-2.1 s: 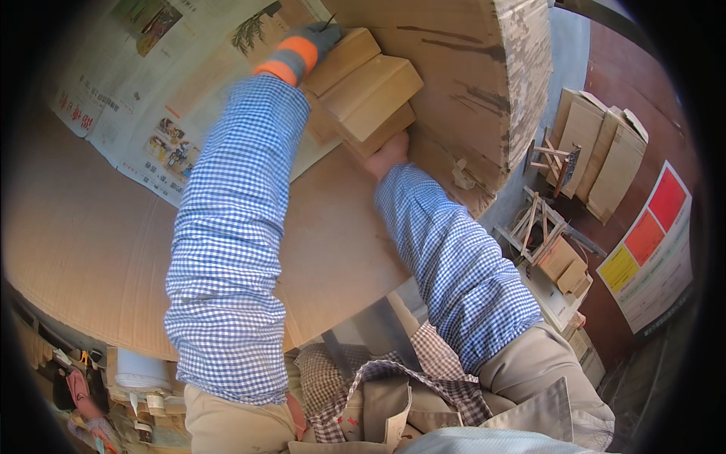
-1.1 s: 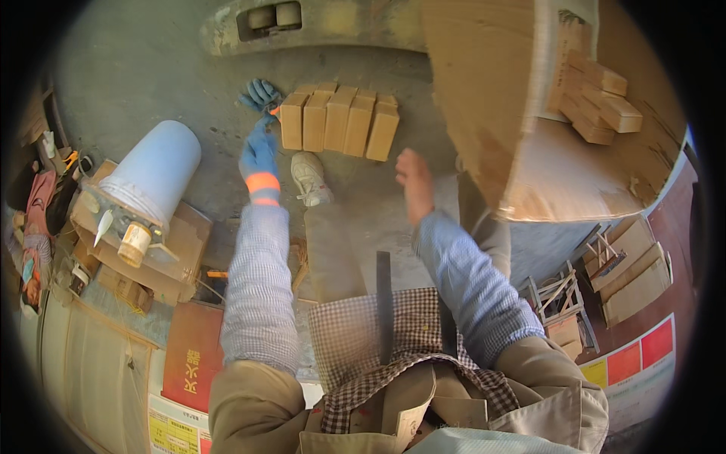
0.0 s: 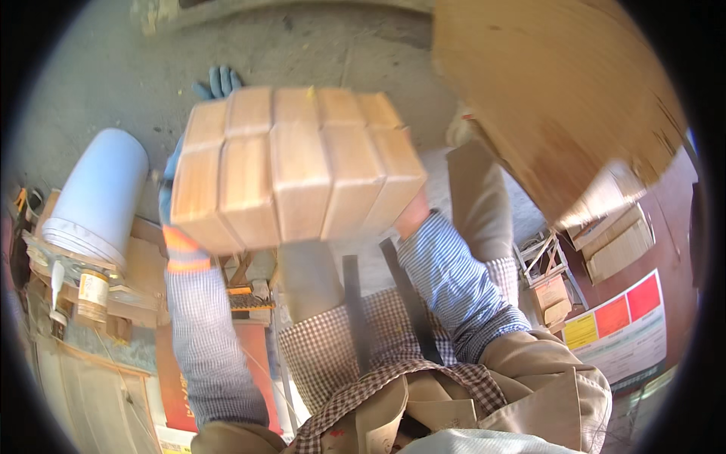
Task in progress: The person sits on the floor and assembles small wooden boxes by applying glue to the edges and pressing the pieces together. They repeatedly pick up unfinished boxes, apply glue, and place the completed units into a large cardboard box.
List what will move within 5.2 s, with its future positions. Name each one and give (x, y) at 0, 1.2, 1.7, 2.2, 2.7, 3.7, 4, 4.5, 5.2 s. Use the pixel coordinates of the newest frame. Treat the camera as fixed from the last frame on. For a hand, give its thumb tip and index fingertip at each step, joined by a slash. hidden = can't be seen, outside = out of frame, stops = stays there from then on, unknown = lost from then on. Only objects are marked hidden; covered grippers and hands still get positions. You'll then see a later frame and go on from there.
double row of wooden boxes: (297, 165) hidden hidden (616, 16) (623, 29) hidden hidden hidden hidden
small wooden box: hidden hidden hidden hidden hidden (603, 109) (570, 68) (607, 71) (607, 71)
thin metal scraper: hidden hidden hidden hidden hidden (577, 48) (609, 78) (623, 263) (448, 358)
right hand: (402, 134)/(362, 133) (657, 114)/(642, 80) (625, 54)/(615, 32) (620, 72)/(602, 43) (622, 46)/(601, 32) (603, 108)/(589, 112) (564, 57)/(554, 67) (609, 94)/(598, 91) (464, 360)/(455, 349)

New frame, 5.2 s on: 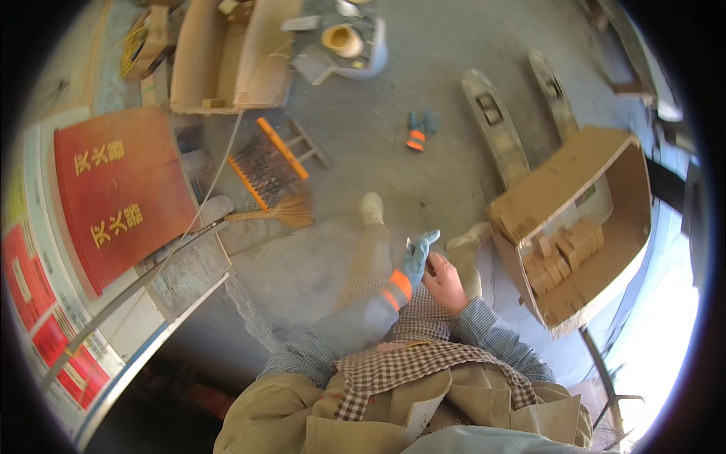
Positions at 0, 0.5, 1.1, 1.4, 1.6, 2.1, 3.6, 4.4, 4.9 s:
small wooden box: (213, 103) (213, 103) (213, 103) (213, 103) (213, 103) (222, 116) (235, 80) (280, 100) (283, 106)
thin metal scraper: (420, 257) (362, 181) hidden hidden hidden hidden (317, 105) (311, 106) (309, 110)
left hand: (423, 241)/(434, 234) (340, 195)/(348, 186) (241, 123)/(246, 127) (230, 85)/(232, 90) (223, 82)/(223, 86) (229, 114)/(222, 123) (231, 88)/(243, 77) (273, 112)/(282, 105) (290, 108)/(287, 93)
right hand: (422, 272)/(423, 259) (361, 198)/(370, 194) (314, 137)/(312, 146) (281, 148)/(277, 157) (286, 136)/(281, 145) (309, 126)/(305, 134) (309, 106)/(305, 111) (291, 107)/(304, 111) (285, 115)/(303, 114)

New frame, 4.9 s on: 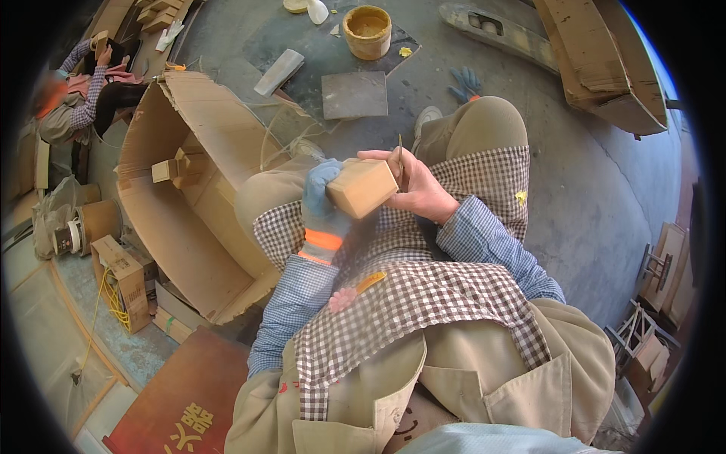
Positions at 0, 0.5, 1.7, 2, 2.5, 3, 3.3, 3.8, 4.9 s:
small wooden box: (362, 187) (383, 169) (530, 122) (553, 154) (484, 154) hidden hidden hidden hidden
small wooden box: hidden hidden hidden hidden hidden hidden (187, 156) (187, 156) (215, 171)
thin metal scraper: (400, 159) hidden hidden hidden hidden hidden hidden hidden (593, 160)
left hand: (359, 188)/(340, 170) (323, 170)/(367, 179) (348, 200)/(335, 169) (339, 187)/(333, 174) (316, 167)/(343, 165) (301, 196)/(317, 179) (219, 243)/(223, 242) (203, 182)/(179, 172) (204, 200)/(204, 174)
right hand: (375, 198)/(395, 174) (397, 150)/(380, 156) (557, 139)/(533, 122) (557, 158)/(559, 169) (478, 156)/(490, 160) (500, 148)/(507, 157) (418, 141)/(434, 143) (428, 163)/(448, 169) (584, 146)/(576, 145)

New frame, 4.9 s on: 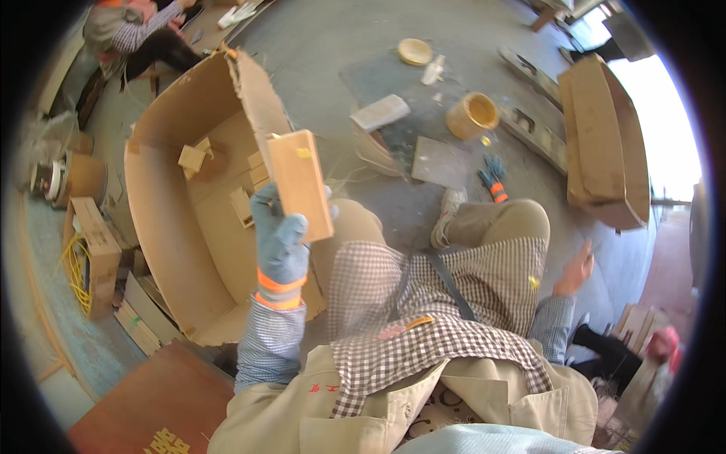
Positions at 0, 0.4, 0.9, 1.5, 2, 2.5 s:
small wooden box: (301, 186) (409, 242) (425, 242) (428, 234) (439, 230) (467, 226)
thin metal scraper: (589, 257) (463, 225) (461, 232) (475, 242) (475, 238) (495, 235)
left hand: (297, 215)/(287, 184) (409, 273)/(398, 243) (427, 267)/(416, 242) (435, 257)/(427, 227) (464, 264)/(437, 223) (495, 259)/(470, 219)
right hand: (585, 245)/(578, 243) (450, 238)/(442, 243) (444, 247)/(437, 241) (443, 256)/(465, 251) (461, 235)/(460, 243) (488, 231)/(481, 236)

